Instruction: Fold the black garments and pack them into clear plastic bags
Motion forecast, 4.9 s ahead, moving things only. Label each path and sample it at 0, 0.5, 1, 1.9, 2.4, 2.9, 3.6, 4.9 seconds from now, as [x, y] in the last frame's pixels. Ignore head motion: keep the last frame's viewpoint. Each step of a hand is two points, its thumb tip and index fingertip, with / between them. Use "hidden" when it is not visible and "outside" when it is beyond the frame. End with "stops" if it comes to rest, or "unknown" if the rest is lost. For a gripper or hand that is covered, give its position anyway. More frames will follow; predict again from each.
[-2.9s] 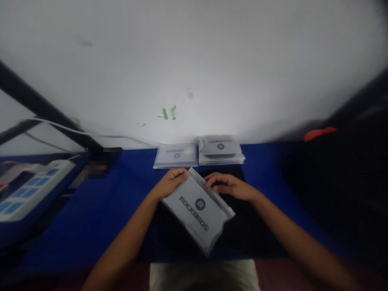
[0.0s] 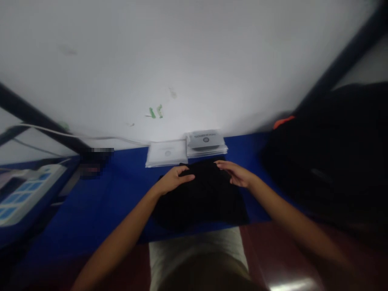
frosted ROCKBROS plastic bag: [206, 140] [206, 140] [206, 140] [206, 140] [206, 140] [206, 140] [206, 140] [208, 209]
black garment: [205, 179] [209, 189] [196, 198] [194, 194] [196, 189] [191, 190] [179, 156] [179, 156]
left hand: [195, 176]/[193, 176] [202, 183]/[206, 179] [173, 195]/[171, 178] [186, 181]/[186, 184] [183, 162]/[182, 165] [182, 186]/[179, 183] [197, 201]/[202, 185] [195, 178]/[193, 186]
right hand: [217, 167]/[213, 164] [218, 188]/[215, 174] [232, 195]/[227, 176] [232, 192]/[226, 183] [225, 161]/[223, 161] [219, 180]/[218, 175] [213, 167]/[209, 167] [196, 172]/[201, 179]

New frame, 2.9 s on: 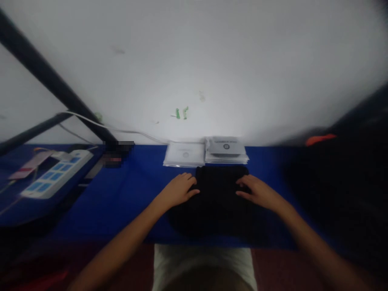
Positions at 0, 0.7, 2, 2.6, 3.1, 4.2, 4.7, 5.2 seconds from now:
frosted ROCKBROS plastic bag: [226, 146] [226, 146] [224, 221] [213, 203] [201, 191] [222, 168] [205, 157] [184, 147]
black garment: [217, 200] [215, 165] [215, 165] [215, 165] [215, 165] [215, 165] [215, 165] hidden
black garment: hidden hidden hidden hidden hidden [228, 169] [222, 174] [223, 187]
left hand: [199, 191]/[195, 187] [216, 211]/[220, 195] [216, 186]/[211, 193] [200, 170]/[198, 177] [190, 162]/[187, 168] [210, 190]/[211, 189] [193, 160]/[193, 158] [172, 152]/[171, 153]
right hand: [238, 192]/[236, 186] [235, 177]/[229, 177] [217, 180]/[220, 188] [222, 187]/[228, 196] [229, 188]/[231, 195] [230, 173]/[227, 171] [228, 171]/[228, 167] [229, 186]/[224, 177]

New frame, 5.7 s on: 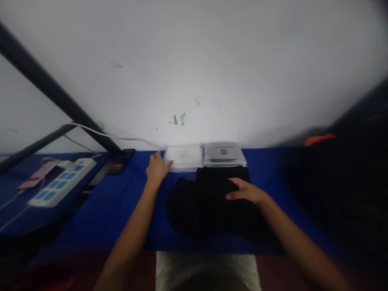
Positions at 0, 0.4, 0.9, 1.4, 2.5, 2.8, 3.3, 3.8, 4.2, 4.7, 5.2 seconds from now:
frosted ROCKBROS plastic bag: [224, 152] [224, 152] [224, 152] [224, 152] [224, 152] [224, 152] [224, 152] [224, 152] [224, 152] [222, 151] [232, 198]
black garment: [219, 192] [216, 197] [234, 202] [213, 198] [216, 199] [217, 200] [216, 202] stops
left hand: [172, 161]/[161, 153] [211, 191]/[212, 185] [241, 219]/[236, 184] [189, 179]/[188, 173] [199, 172]/[198, 175] [195, 180]/[194, 177] [190, 197]/[192, 195] [207, 208]/[210, 195] [196, 196]/[196, 180] [205, 206]/[209, 189] [195, 159]/[200, 161]
right hand: [228, 199]/[218, 188] [226, 198]/[218, 187] [244, 190]/[236, 186] [242, 197]/[238, 187] [244, 178]/[243, 179] [242, 173]/[243, 168] [250, 197]/[250, 197] [222, 169]/[219, 170] [235, 169]/[235, 171] [229, 158]/[229, 159] [231, 168]/[228, 170]

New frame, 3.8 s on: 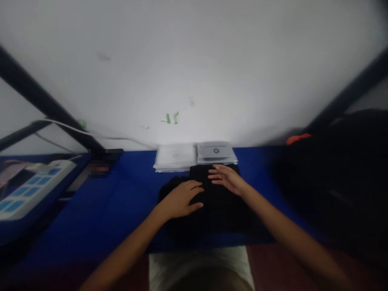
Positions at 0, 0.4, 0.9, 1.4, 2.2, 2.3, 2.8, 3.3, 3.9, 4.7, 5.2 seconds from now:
frosted ROCKBROS plastic bag: [216, 151] [216, 151] [217, 150] [228, 196] [193, 194] [194, 197] [206, 207] [208, 166] [178, 155] stops
black garment: hidden hidden hidden hidden hidden hidden hidden [218, 168] [212, 187] [229, 192] [206, 197]
left hand: [202, 205]/[205, 193] [191, 195]/[191, 179] [200, 204]/[203, 187] [190, 157]/[195, 160] [180, 165]/[178, 173] [183, 166]/[180, 174] [194, 172]/[192, 179] [195, 178]/[193, 182] [168, 150]/[164, 147] [233, 201]/[227, 180] [170, 187]/[171, 172]
right hand: [216, 167]/[213, 168] [228, 167]/[227, 168] [222, 156]/[222, 157] [225, 165]/[222, 168] [215, 183]/[218, 188] [215, 178]/[211, 177] [214, 202]/[210, 202] [219, 166]/[216, 162] [217, 181]/[213, 175] [235, 181]/[234, 183] [237, 190]/[235, 178]

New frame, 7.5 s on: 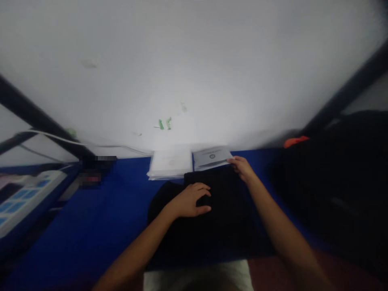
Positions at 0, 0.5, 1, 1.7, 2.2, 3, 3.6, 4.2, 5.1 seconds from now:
frosted ROCKBROS plastic bag: [213, 157] [235, 161] [223, 238] [188, 199] [197, 210] [209, 165] [173, 160] [171, 163] [171, 163]
black garment: hidden hidden hidden hidden hidden [218, 172] [208, 191] [213, 202] [206, 212]
left hand: [211, 210]/[213, 198] [202, 185]/[201, 179] [206, 194]/[201, 202] [177, 170]/[174, 175] [187, 176]/[184, 183] [195, 180]/[193, 184] [158, 155]/[154, 152] [209, 197]/[205, 191] [152, 199]/[150, 189]
right hand: [226, 159]/[232, 162] [264, 148]/[253, 146] [203, 195]/[206, 197] [216, 195]/[224, 196] [208, 196]/[203, 191] [218, 167]/[218, 164] [218, 188]/[211, 182] [225, 186]/[222, 184] [237, 207]/[232, 189]

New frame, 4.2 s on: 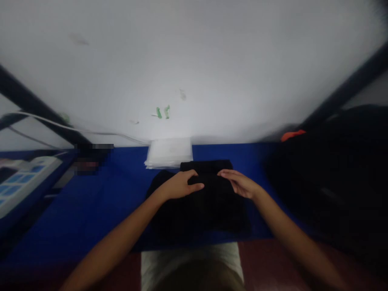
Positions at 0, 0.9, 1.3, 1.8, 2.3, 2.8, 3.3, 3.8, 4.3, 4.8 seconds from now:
black garment: [209, 190] [202, 199] [205, 198] [201, 194] [202, 197] [203, 199] [202, 199] [205, 198] [202, 198] [202, 198]
left hand: [205, 185]/[202, 180] [150, 187]/[148, 177] [188, 186]/[191, 186] [186, 166]/[183, 168] [190, 182]/[184, 177] [180, 208]/[179, 204] [174, 241]/[180, 227] [200, 212]/[202, 188] [203, 200]/[201, 175] [195, 193]/[196, 175]
right hand: [221, 175]/[219, 174] [232, 195]/[228, 179] [236, 191]/[231, 187] [230, 187]/[222, 174] [225, 174]/[227, 170] [233, 199]/[226, 188] [242, 239]/[235, 229] [227, 170]/[228, 165] [211, 180]/[212, 164] [207, 193]/[207, 173]

